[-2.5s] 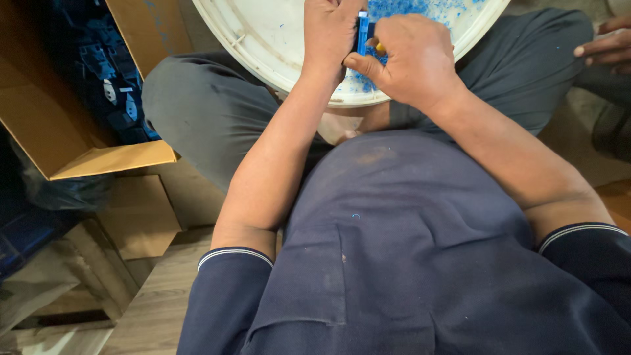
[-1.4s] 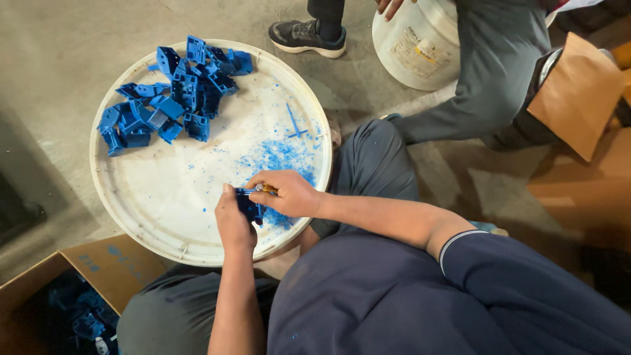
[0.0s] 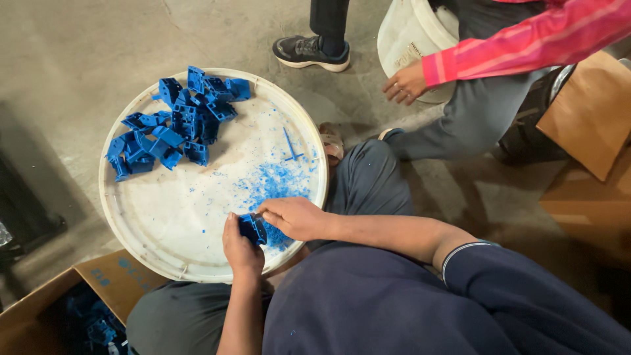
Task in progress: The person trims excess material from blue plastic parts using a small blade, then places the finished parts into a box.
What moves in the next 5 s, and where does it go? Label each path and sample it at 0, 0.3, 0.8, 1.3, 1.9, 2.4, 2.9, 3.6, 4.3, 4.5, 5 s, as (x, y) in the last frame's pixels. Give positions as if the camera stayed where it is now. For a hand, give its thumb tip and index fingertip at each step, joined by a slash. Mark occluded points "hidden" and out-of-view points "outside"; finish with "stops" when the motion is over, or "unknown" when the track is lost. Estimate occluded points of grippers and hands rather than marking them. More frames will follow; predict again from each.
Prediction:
blue plastic part: (252, 229) (254, 229) (272, 230) (275, 251) (281, 242) (281, 241) (274, 239) (271, 238) (266, 241) (270, 238) (276, 234)
yellow utility knife: (262, 213) (262, 214) (284, 218) (283, 242) (287, 242) (286, 242) (293, 242) (290, 231) (291, 240) (287, 243) (270, 255)
left hand: (229, 217)/(240, 220) (232, 217)/(248, 221) (256, 215)/(272, 215) (258, 236)/(272, 236) (268, 229)/(276, 235) (267, 229)/(275, 234) (259, 228)/(268, 233) (269, 240)/(267, 240) (264, 236)/(266, 236) (255, 230)/(263, 233) (256, 224)/(266, 235)
right hand: (265, 218)/(260, 213) (263, 215)/(260, 213) (275, 249)/(281, 218) (282, 276)/(284, 240) (281, 268)/(293, 242) (280, 268)/(292, 243) (279, 259)/(301, 243) (279, 248)/(294, 233) (277, 251)/(293, 240) (279, 253)/(289, 246) (271, 259)/(274, 253)

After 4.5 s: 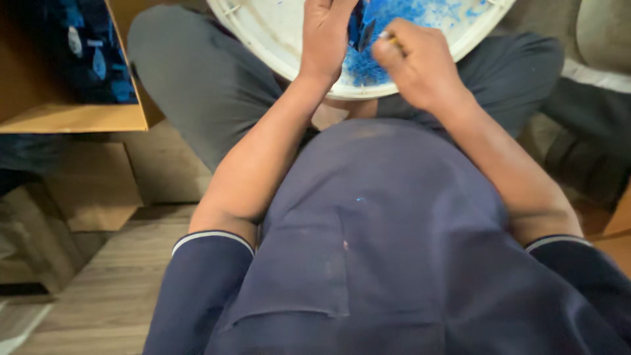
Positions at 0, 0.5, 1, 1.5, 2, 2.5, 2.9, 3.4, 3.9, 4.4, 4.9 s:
blue plastic part: (363, 24) (364, 27) (364, 31) (365, 33) (369, 29) (370, 31) (370, 36) (368, 36) (363, 29) stops
yellow utility knife: (396, 42) (376, 36) (375, 36) (378, 33) (410, 26) (399, 29) (392, 33) (386, 43) (382, 51) (386, 45) (384, 52)
left hand: outside/(360, 8) outside/(350, 17) outside/(353, 16) outside/(356, 19) outside/(370, 1) outside/(377, 3) outside/(372, 10) outside/(373, 6) outside/(364, 9) outside/(360, 13) outside/(359, 13)
right hand: (380, 46)/(388, 51) (380, 40)/(379, 40) (376, 45)/(377, 43) (372, 38)/(379, 39) (402, 34)/(401, 22) (360, 72)/(395, 33) (355, 81)/(393, 34) (358, 71)/(386, 42) (356, 67)/(382, 54) (357, 67)/(386, 51) (355, 66)/(393, 60)

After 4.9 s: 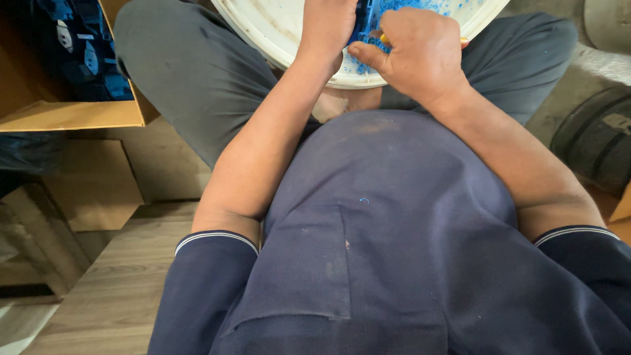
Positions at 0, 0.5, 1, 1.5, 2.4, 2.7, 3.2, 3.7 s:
blue plastic part: (363, 20) (365, 5) (367, 7) (367, 9) (371, 16) stops
yellow utility knife: (385, 39) (396, 22) (398, 25) (397, 26) outside (385, 13) (400, 16) (394, 24)
right hand: (354, 55)/(394, 48) (359, 30)/(395, 30) (366, 30)/(401, 38) (369, 28)/(403, 42) outside (391, 12)/(403, 14) (365, 49)/(394, 19) (366, 53)/(392, 28)

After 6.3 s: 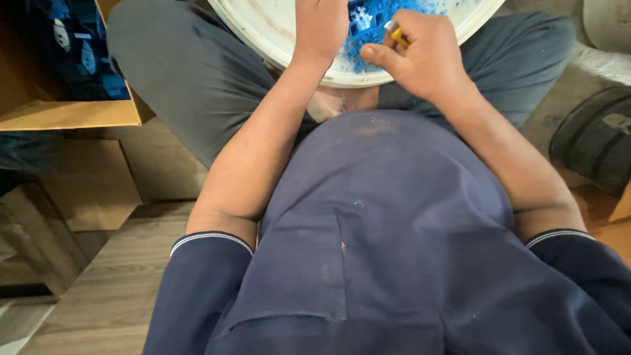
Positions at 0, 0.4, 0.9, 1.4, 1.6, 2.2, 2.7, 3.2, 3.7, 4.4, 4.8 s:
blue plastic part: (363, 20) (372, 0) (375, 19) (369, 25) (371, 25) (377, 39) (374, 49) outside outside outside outside
yellow utility knife: (398, 36) (413, 4) (422, 22) (398, 15) (398, 21) (411, 19) (399, 26) (421, 34) (397, 22) (370, 28) (391, 21)
left hand: outside/(342, 0) outside outside outside outside/(367, 2) outside outside outside outside outside outside
right hand: (365, 53)/(395, 50) (388, 12)/(394, 10) outside/(404, 12) (359, 67)/(394, 23) (358, 65)/(396, 26) (387, 40)/(400, 23) (378, 36)/(394, 21) (417, 17)/outside (407, 47)/(395, 21) (378, 47)/(356, 34) (392, 40)/(385, 6)

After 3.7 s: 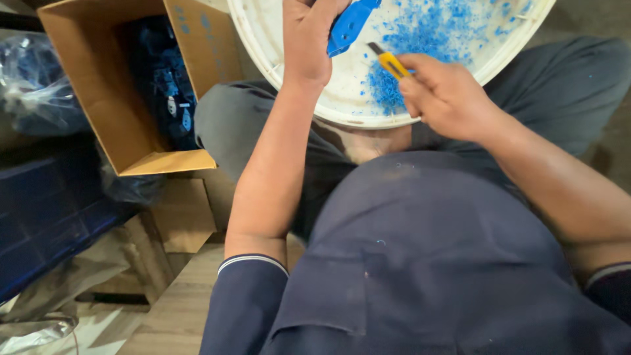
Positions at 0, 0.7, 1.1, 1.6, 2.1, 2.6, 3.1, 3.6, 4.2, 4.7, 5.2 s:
blue plastic part: (350, 25) (361, 31) (362, 33) (364, 24) (354, 25) (367, 29) (363, 26) (364, 28) (324, 39) (358, 51) (367, 42)
yellow utility knife: (394, 67) (370, 75) (384, 68) (391, 56) (393, 55) (381, 68) (386, 57) (387, 55) (355, 56) (394, 31) (415, 58)
left hand: outside/(335, 17) (350, 2)/(343, 27) (352, 6)/(346, 25) outside outside/(346, 6) outside/(356, 21) outside/(350, 13) (355, 1)/(348, 19) (314, 11)/(305, 15) (354, 8)/(365, 15) (392, 75)/(374, 12)
right hand: (404, 86)/(395, 66) (376, 89)/(362, 81) (385, 83)/(379, 58) (394, 73)/(387, 50) (395, 71)/(389, 53) (386, 81)/(369, 80) (388, 71)/(385, 44) (388, 70)/(388, 46) (368, 76)/(366, 64) (379, 47)/(378, 47) (409, 76)/(403, 53)

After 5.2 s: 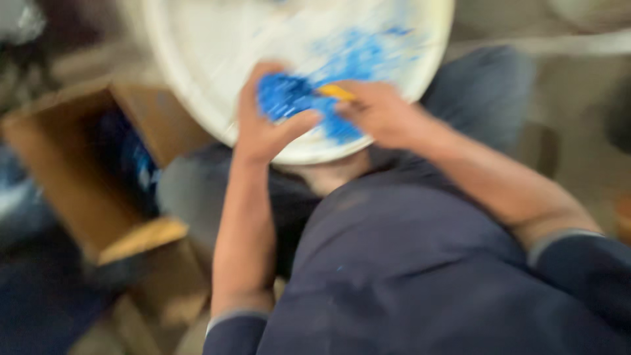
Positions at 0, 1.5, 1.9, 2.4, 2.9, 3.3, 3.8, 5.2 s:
blue plastic part: (286, 96) (307, 104) (303, 99) (302, 100) (299, 101) (303, 102) stops
yellow utility knife: (338, 94) (330, 112) (327, 107) (326, 94) (334, 102) (332, 102) (332, 94) (331, 95)
left hand: (316, 117)/(286, 71) (332, 125)/(317, 93) (334, 116)/(313, 87) (339, 101)/(304, 79) (338, 122)/(308, 82) (337, 122)/(310, 81) (336, 109)/(308, 80) (329, 109)/(308, 81)
right hand: (337, 110)/(327, 91) (339, 115)/(337, 104) (336, 112)/(333, 100) (343, 101)/(334, 91) (341, 107)/(343, 98) (339, 110)/(342, 99) (339, 101)/(339, 93) (341, 101)/(335, 87)

